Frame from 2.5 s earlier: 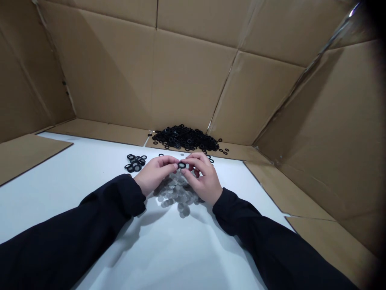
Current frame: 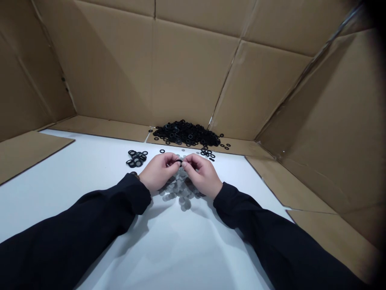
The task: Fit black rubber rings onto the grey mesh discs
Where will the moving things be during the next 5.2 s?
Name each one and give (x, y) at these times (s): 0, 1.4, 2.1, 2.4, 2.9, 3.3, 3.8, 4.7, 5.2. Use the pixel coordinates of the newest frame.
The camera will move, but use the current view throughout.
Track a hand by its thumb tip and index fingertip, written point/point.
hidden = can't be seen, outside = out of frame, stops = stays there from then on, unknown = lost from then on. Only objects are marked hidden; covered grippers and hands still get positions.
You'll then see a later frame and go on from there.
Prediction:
left hand: (183, 164)/(179, 168) (185, 167)/(183, 171) (184, 168)/(181, 171) (184, 167)/(181, 170) (184, 166)/(182, 170) (185, 167)/(181, 171) (185, 167)/(180, 171) (179, 161)/(176, 164) (146, 152)/(147, 152)
right hand: (184, 164)/(185, 168) (183, 171)/(179, 162) (184, 172)/(182, 164) (185, 173)/(178, 161) (185, 173)/(179, 162) (183, 172)/(182, 163) (182, 172)/(182, 162) (194, 163)/(188, 153) (208, 157)/(206, 154)

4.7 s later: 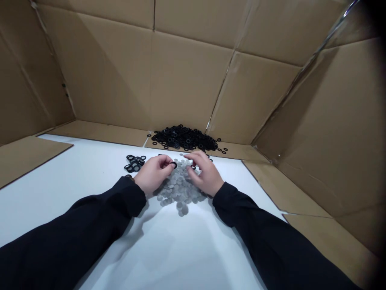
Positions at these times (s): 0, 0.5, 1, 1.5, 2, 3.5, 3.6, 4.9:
black rubber ring: hidden (203, 160) (195, 162) (183, 163) (170, 164) (176, 165) stops
left hand: (176, 165)/(173, 168) (144, 156)/(144, 156) (145, 154)/(146, 153) (176, 164)/(172, 172) (171, 163)/(170, 168) (177, 165)/(174, 171) (178, 166)/(175, 172) (180, 168)/(175, 171)
right hand: (191, 168)/(185, 157) (205, 161)/(204, 158) (196, 165)/(194, 157) (181, 176)/(176, 165) (181, 175)/(181, 176) (178, 168)/(180, 164) (178, 168)/(182, 163) (177, 167)/(180, 171)

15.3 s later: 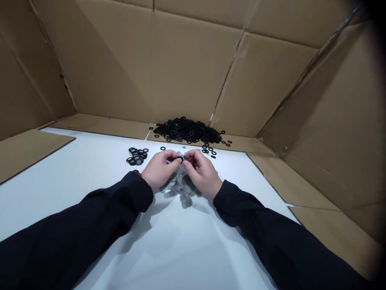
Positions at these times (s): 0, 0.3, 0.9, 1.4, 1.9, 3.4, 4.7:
right hand: (184, 164)/(185, 160) (184, 167)/(184, 162) (183, 168)/(177, 153) (184, 168)/(179, 158) (185, 168)/(178, 159) (186, 162)/(186, 161) (184, 162)/(186, 164)

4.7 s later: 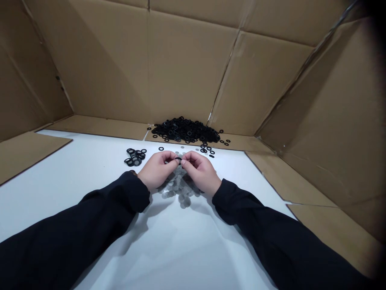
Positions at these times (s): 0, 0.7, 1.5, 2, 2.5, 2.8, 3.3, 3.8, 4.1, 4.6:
black rubber ring: (161, 148) (161, 148) (161, 148) (161, 148) (161, 148) (161, 148) (176, 155) (173, 157) (173, 158) (179, 161)
left hand: (182, 163)/(178, 165) (181, 162)/(178, 164) (182, 161)/(178, 163) (144, 133)/(146, 138) (128, 132)/(132, 138) (150, 157)/(152, 152) (158, 152)/(158, 149) (175, 158)/(172, 164) (174, 158)/(171, 165) (179, 162)/(177, 165)
right hand: (181, 162)/(183, 164) (181, 162)/(184, 164) (183, 162)/(185, 164) (183, 162)/(186, 160) (152, 145)/(150, 147) (164, 150)/(160, 146) (175, 154)/(177, 154) (181, 170)/(179, 165) (183, 167)/(179, 169) (180, 166)/(180, 153)

